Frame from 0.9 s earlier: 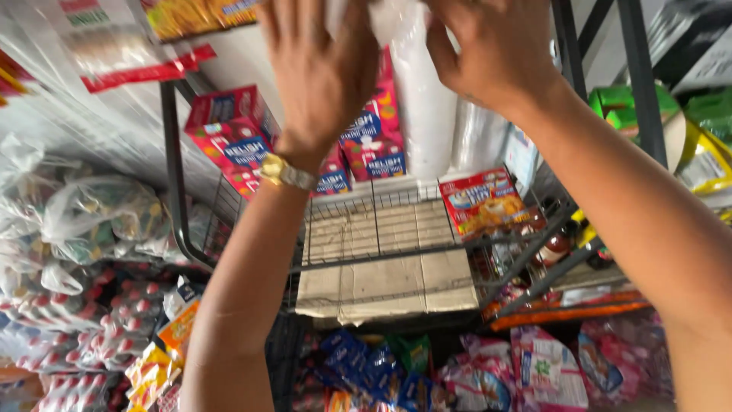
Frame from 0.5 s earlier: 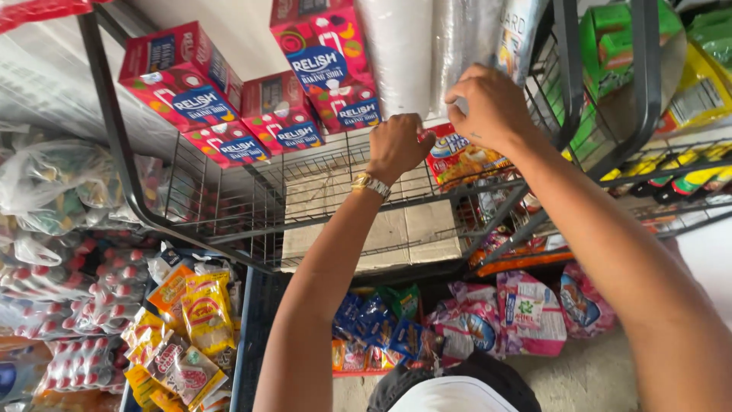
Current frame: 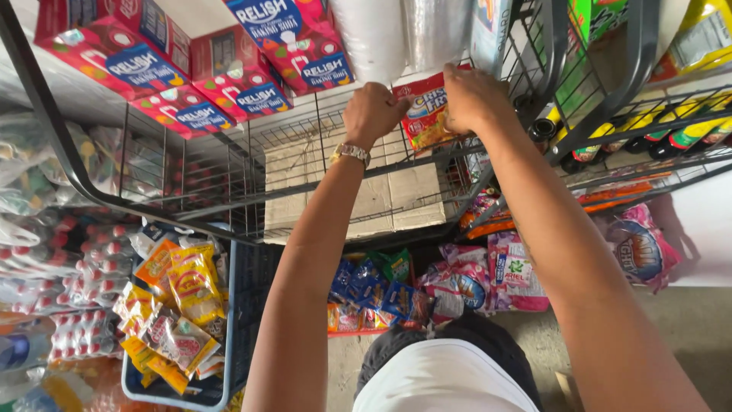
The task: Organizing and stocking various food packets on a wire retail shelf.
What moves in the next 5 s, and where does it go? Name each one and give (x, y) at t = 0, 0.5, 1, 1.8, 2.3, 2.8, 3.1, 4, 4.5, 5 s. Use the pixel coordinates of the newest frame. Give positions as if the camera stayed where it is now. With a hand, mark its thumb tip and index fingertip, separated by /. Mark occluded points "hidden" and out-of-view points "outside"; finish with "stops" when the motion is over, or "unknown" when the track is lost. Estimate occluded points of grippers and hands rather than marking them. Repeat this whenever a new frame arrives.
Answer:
red Crispy Fry breading mix packet: (433, 111) (413, 120) (400, 116) (385, 103) (383, 110) (382, 104) (376, 101) (389, 81) (388, 91) outside
left hand: (416, 103)/(391, 113) (404, 108)/(375, 94) (378, 81)/(383, 80) (379, 81)/(386, 73) (386, 85)/(391, 68) (371, 63)/(378, 60) (362, 65)/(372, 59) (387, 68)/(387, 54) (401, 69)/(402, 68) outside
right hand: (457, 116)/(454, 71) (441, 140)/(456, 83) (420, 127)/(443, 73) (423, 77)/(422, 49) (422, 66)/(427, 45) (403, 77)/(410, 63) (414, 84)/(422, 62) (427, 93)/(431, 59) (417, 71)/(436, 38) outside

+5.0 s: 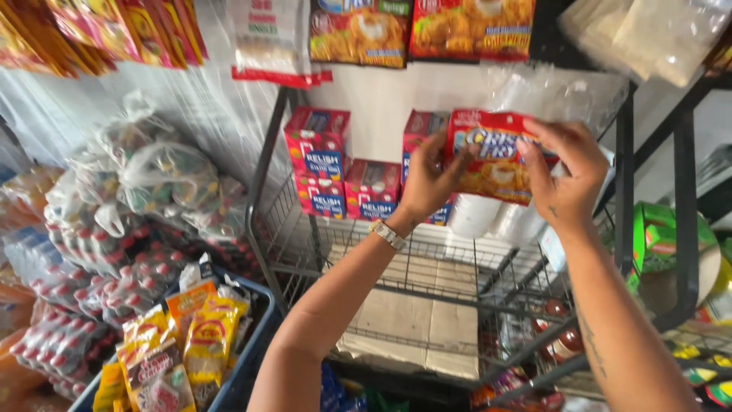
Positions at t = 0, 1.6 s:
red Crispy Fry breading mix packet: (494, 156) outside
left hand: (474, 150)/(469, 136) outside

